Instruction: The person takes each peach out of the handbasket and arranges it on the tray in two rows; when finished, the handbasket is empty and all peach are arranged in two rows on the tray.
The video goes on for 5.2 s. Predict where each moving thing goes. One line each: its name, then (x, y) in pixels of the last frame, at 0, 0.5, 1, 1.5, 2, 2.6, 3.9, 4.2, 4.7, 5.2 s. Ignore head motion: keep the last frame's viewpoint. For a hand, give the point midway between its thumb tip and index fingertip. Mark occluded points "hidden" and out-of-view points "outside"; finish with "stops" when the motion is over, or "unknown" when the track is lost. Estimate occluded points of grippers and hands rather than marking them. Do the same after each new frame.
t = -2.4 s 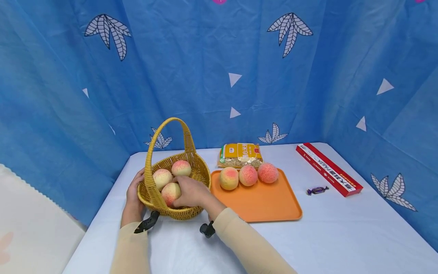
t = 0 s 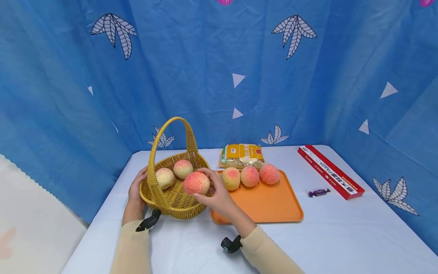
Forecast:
pink and yellow peach: (196, 184) (204, 185) (220, 185) (226, 193) (227, 200) (228, 199) stops
right hand: (194, 183) (204, 184) (222, 183) (226, 191) (226, 197) (228, 195) (228, 182) (219, 179) (201, 175) (182, 176)

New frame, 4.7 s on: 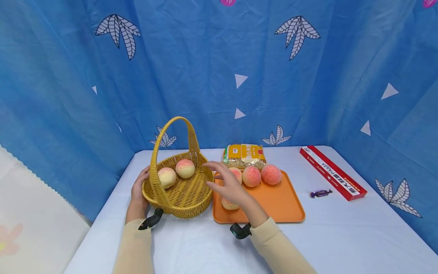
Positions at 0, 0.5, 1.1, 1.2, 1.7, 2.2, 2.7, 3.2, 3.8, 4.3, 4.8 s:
pink and yellow peach: (166, 177) (166, 177) (166, 177) (166, 177) (166, 178) (166, 178) (165, 180) (168, 184) (169, 185) (170, 186) (171, 180)
right hand: (203, 175) (184, 176) (169, 175) (168, 174) (165, 172) (163, 175) (164, 181) (165, 179) (166, 185) (165, 187) (166, 180)

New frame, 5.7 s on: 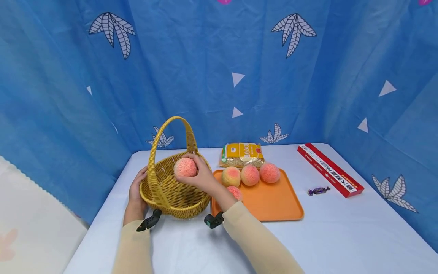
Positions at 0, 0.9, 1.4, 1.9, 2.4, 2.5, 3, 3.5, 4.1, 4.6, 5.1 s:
pink and yellow peach: (185, 170) (212, 178) (232, 181) (248, 187) (254, 192) (254, 192) stops
right hand: (178, 168) (206, 175) (226, 179) (242, 184) (249, 190) (249, 190) (249, 194) (250, 192) (252, 186) (238, 173) (214, 171)

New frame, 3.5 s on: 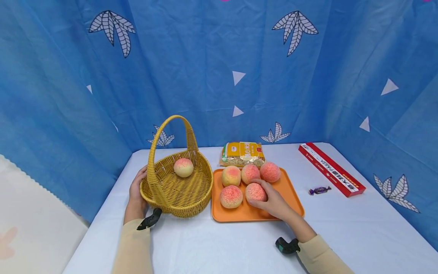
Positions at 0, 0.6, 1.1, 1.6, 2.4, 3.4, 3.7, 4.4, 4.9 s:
right hand: (250, 192) (252, 185) (239, 172) (215, 170) (187, 171) (181, 162) (180, 162) (179, 169) (181, 171)

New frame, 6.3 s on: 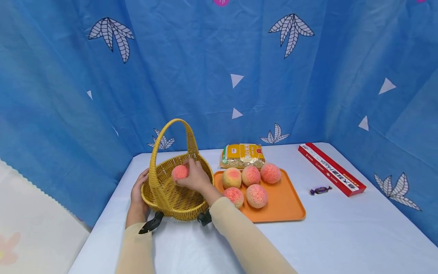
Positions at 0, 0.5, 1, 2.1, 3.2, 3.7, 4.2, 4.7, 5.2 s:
pink and yellow peach: (181, 174) (180, 168) (182, 167) (205, 177) (259, 175) (275, 180) (279, 189) (278, 193) (279, 194)
right hand: (177, 174) (176, 166) (178, 163) (204, 171) (262, 167) (280, 172) (282, 181) (280, 185) (281, 185)

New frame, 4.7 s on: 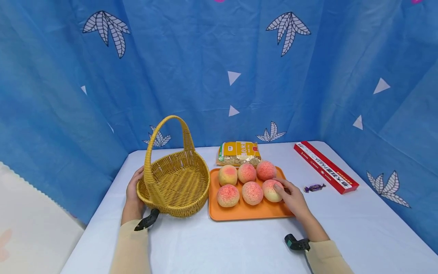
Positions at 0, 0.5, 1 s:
right hand: (276, 183) (277, 182) (277, 173)

